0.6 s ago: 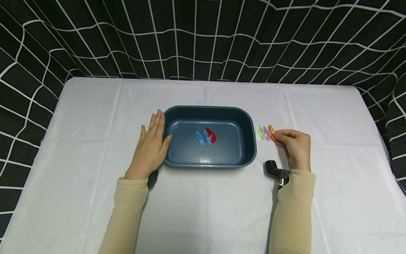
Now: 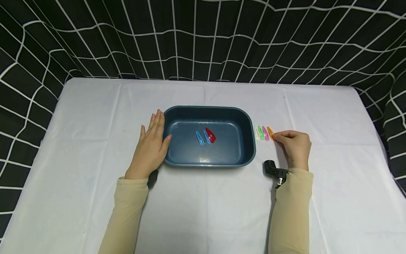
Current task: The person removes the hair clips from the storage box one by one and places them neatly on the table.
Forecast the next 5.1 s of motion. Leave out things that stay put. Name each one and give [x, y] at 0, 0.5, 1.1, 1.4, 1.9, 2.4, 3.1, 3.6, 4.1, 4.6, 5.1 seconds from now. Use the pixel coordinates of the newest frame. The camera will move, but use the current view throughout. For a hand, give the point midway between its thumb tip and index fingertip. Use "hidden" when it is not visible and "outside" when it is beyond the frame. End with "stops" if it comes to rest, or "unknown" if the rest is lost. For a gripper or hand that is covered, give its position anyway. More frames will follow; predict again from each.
right hand: [277, 135] [275, 134] [275, 134] [273, 134] [275, 134] [276, 132] [277, 126] [264, 119] [246, 117] [225, 116] [220, 125]

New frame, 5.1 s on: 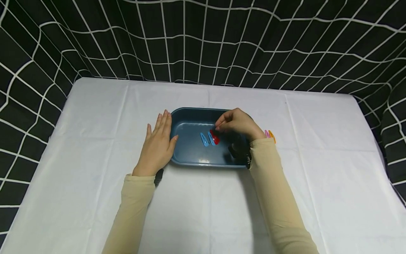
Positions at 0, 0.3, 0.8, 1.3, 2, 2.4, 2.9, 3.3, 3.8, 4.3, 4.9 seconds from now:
red hair clip: [216, 136] [216, 136] [216, 136] [215, 136] [215, 136] [216, 133] [217, 131] [225, 130] [236, 131] [239, 132] [243, 131]
right hand: [224, 128] [224, 132] [225, 134] [226, 136] [226, 136] [227, 134] [228, 131] [234, 132] [243, 131] [246, 132] [249, 132]

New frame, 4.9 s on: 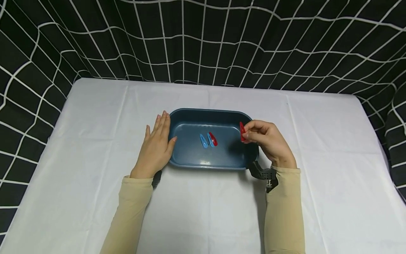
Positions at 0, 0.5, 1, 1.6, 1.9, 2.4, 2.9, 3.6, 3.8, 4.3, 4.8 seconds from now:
red hair clip: [242, 132] [260, 126] [278, 125] [280, 132] [280, 136] [279, 138] stops
right hand: [249, 133] [264, 128] [280, 127] [281, 133] [282, 137] [281, 138] [279, 139] [281, 139] [280, 138] [284, 138] [286, 133]

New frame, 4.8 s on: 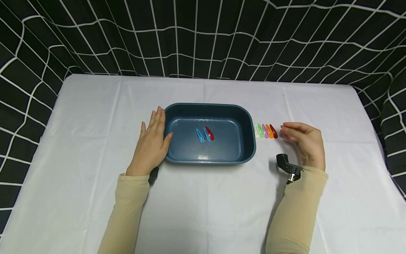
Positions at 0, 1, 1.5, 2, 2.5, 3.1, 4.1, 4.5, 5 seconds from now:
right hand: [283, 126] [263, 117] [235, 115] [220, 115] [218, 125] [220, 131] [219, 135] [220, 135] [218, 131]

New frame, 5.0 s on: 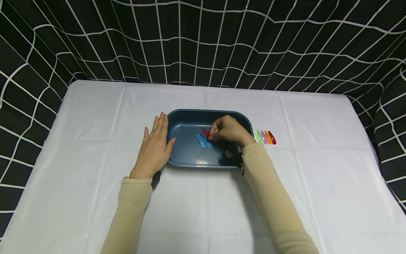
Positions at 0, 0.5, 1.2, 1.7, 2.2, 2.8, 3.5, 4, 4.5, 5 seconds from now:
red hair clip: [207, 133] [206, 127] [221, 125] [232, 125] [240, 126] [255, 123] [273, 124] [280, 128] [282, 134] [280, 137]
right hand: [219, 136] [219, 130] [230, 129] [238, 129] [246, 129] [260, 127] [276, 128] [283, 131] [284, 135] [283, 138]

